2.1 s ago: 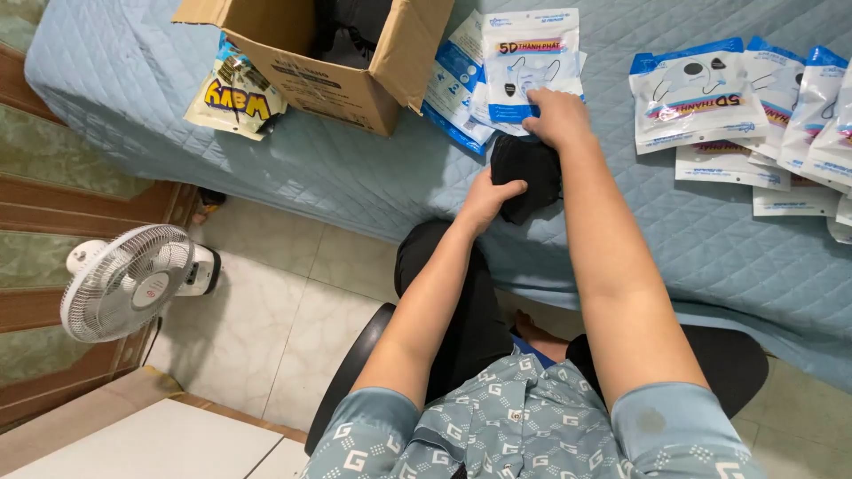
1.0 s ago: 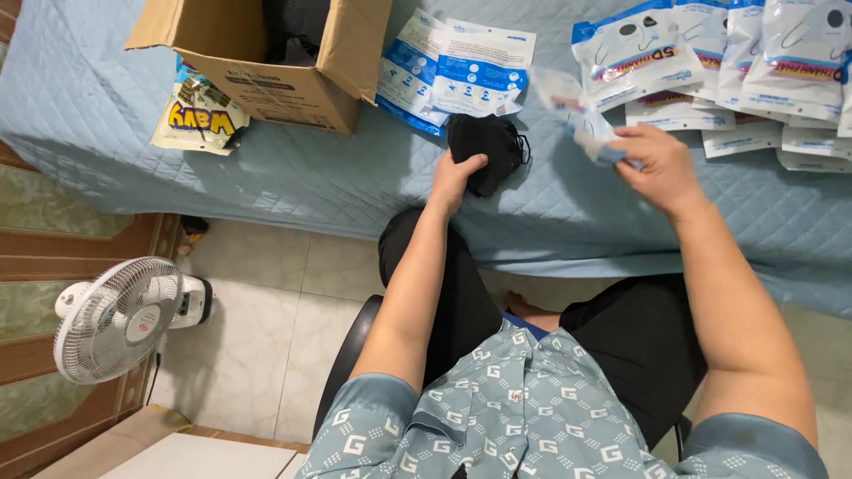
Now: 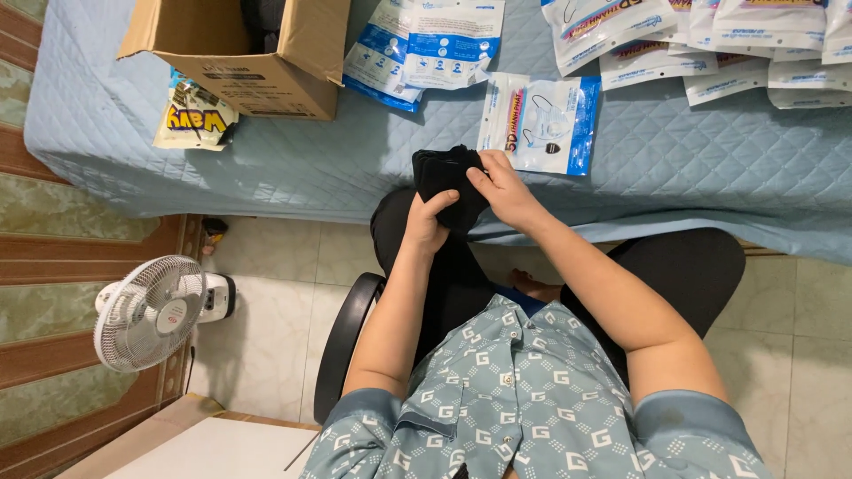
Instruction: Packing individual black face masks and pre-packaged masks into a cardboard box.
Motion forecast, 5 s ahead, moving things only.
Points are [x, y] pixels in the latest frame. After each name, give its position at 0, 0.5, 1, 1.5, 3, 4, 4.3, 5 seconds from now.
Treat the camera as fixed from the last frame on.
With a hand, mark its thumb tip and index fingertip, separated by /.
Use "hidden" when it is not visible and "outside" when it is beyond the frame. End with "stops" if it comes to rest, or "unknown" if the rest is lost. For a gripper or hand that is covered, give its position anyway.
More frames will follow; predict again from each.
small stack of black face masks: [450, 184] [436, 164] [440, 167] [477, 156] [493, 189] [510, 190] [500, 192] [499, 188]
white and blue 5D mask pouch: [538, 124] [541, 125] [547, 126] [551, 128] [566, 132] [567, 103] [547, 117] [530, 122]
left hand: [460, 193]/[446, 164] [444, 169]/[430, 156] [448, 172]/[433, 156] [479, 164]/[468, 142] [492, 201]/[476, 163] [515, 188]/[506, 160] [505, 182]/[489, 171] [503, 183]/[492, 158]
right hand: [472, 169]/[465, 160] [483, 135]/[508, 115] [519, 135]/[520, 130] [509, 162]/[515, 158] [526, 145]/[543, 164] [530, 146]/[541, 166] [515, 165]/[528, 170] [514, 180]/[529, 184]

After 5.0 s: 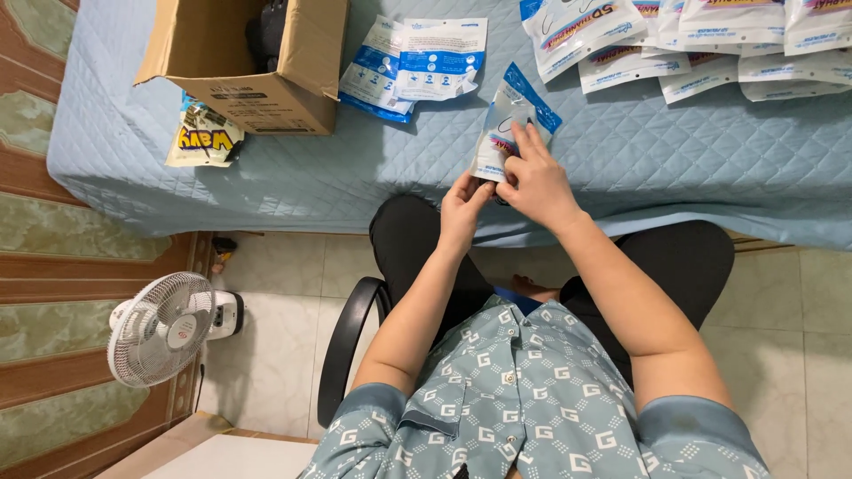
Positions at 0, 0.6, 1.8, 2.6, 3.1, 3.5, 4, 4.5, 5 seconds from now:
white and blue 5D mask pouch: [514, 124] [483, 137] [532, 139] [558, 129] [618, 79] [768, 43] outside outside outside
left hand: [493, 183]/[482, 160] [467, 163]/[463, 153] [451, 156]/[457, 165] [480, 156]/[484, 148] [501, 161]/[494, 137] [501, 159]/[495, 134] [497, 160]/[492, 134] [521, 158]/[519, 128] [298, 31]/[305, 15]
right hand: [504, 180]/[518, 183] [492, 178]/[523, 128] [524, 179]/[535, 170] [559, 158]/[564, 167] [616, 121]/[623, 129] [747, 92]/[756, 78] outside [799, 164]/[841, 153] [512, 127]/[505, 117]

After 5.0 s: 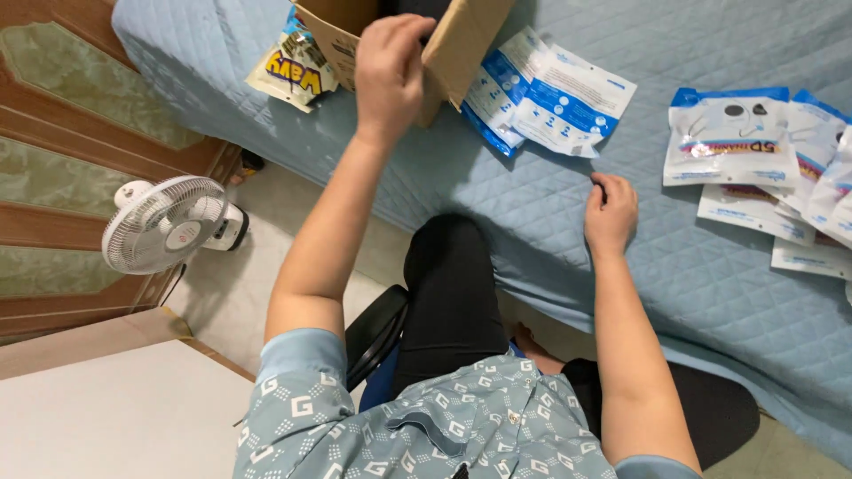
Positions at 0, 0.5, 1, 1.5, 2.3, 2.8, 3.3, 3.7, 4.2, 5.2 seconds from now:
thick stack of black face masks: hidden [435, 20] [437, 3] [401, 17] [402, 1] outside [560, 214] [607, 256] [626, 274] [601, 264]
left hand: [415, 40]/[430, 22] outside [392, 27]/[415, 32] [376, 31]/outside unknown
right hand: [599, 188]/[594, 175] [597, 200]/[595, 187] [600, 199]/[597, 188] [586, 198]/[581, 186] [586, 189]/[579, 181] [589, 195]/[584, 189] [641, 211]/[606, 203] [649, 261]/[624, 252] [641, 290]/[626, 263] [590, 297]/[624, 255]

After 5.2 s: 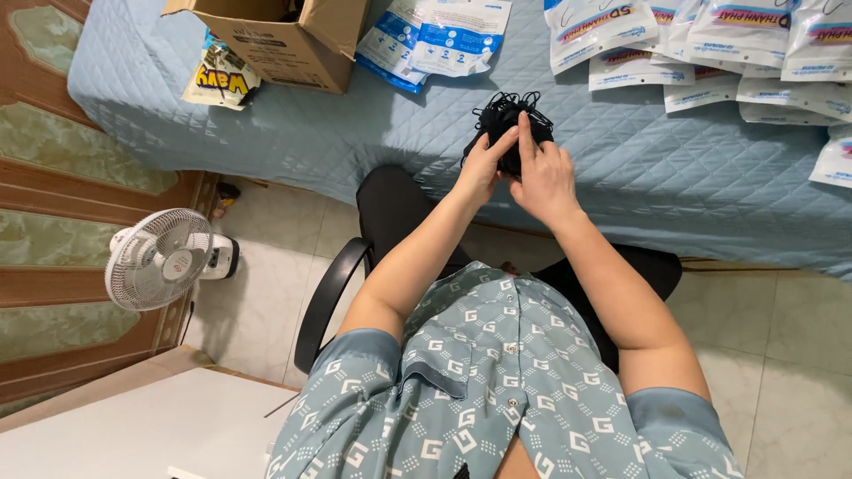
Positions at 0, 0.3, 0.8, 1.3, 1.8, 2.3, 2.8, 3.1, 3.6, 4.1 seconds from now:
thick stack of black face masks: [511, 136] [515, 142] [527, 149] [559, 129] [565, 128] [575, 123] [564, 125] [565, 121] [562, 129] [557, 125]
single black face mask: hidden hidden hidden [496, 140] [489, 136] [504, 106] [500, 91] stops
left hand: [521, 129]/[492, 133] [508, 150]/[496, 138] [517, 156]/[493, 135] [486, 130]/[488, 103] [480, 123]/[483, 111] [484, 130]/[497, 123] [525, 132]/[527, 112] [534, 140]/[546, 108] [547, 158]/[541, 115] [514, 119]/[519, 104]
right hand: [515, 177]/[523, 118] [517, 183]/[522, 128] [573, 125]/[535, 135] [586, 127]/[573, 120] [598, 122]/[576, 117] [613, 122]/[585, 119] [584, 133]/[579, 111] stops

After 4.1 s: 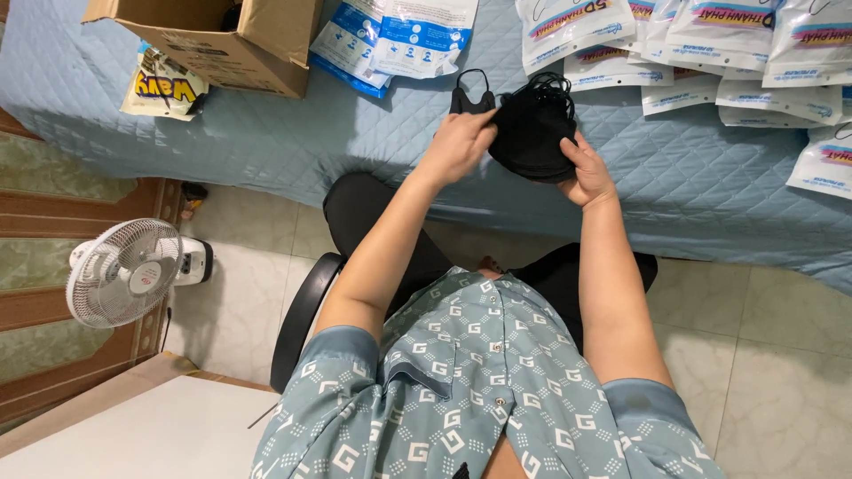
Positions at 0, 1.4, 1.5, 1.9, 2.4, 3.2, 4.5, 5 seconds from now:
thick stack of black face masks: [537, 133] [547, 131] [545, 131] [544, 131] [540, 130] [539, 132] [561, 115] [556, 119]
single black face mask: hidden hidden hidden hidden hidden hidden [450, 99] [476, 113]
left hand: [490, 131]/[495, 112] [471, 137]/[478, 131] [481, 136]/[484, 125] [484, 106]/[480, 88] [501, 113]/[493, 77] [517, 139]/[500, 118] [428, 120]/[426, 107] [449, 129]/[446, 114]
right hand: [560, 141]/[555, 120] [571, 140]/[566, 118] [571, 140]/[565, 118] [571, 139]/[565, 115] [565, 140]/[560, 117] [554, 149]/[556, 121] [586, 126]/[580, 109] [584, 130]/[576, 108]

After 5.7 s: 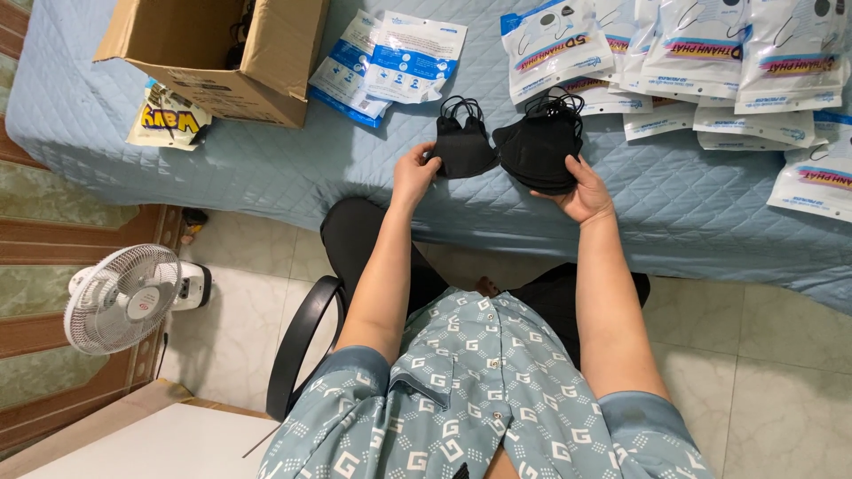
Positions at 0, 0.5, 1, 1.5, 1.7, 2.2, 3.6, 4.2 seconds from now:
single black face mask: hidden hidden hidden hidden hidden [521, 143] [459, 144] [462, 147]
left hand: [437, 161]/[435, 145] [429, 149]/[424, 145] [431, 156]/[425, 148] [498, 151]/[490, 133] [508, 158]/[495, 134] [491, 158]/[490, 154] [432, 160]/[433, 146] [432, 160]/[433, 146]
right hand: [568, 157]/[557, 137] [563, 160]/[555, 137] [561, 162]/[556, 137] [558, 166]/[556, 138] [556, 167]/[555, 139] [555, 169]/[553, 141] [563, 163]/[556, 139] [568, 155]/[551, 143]

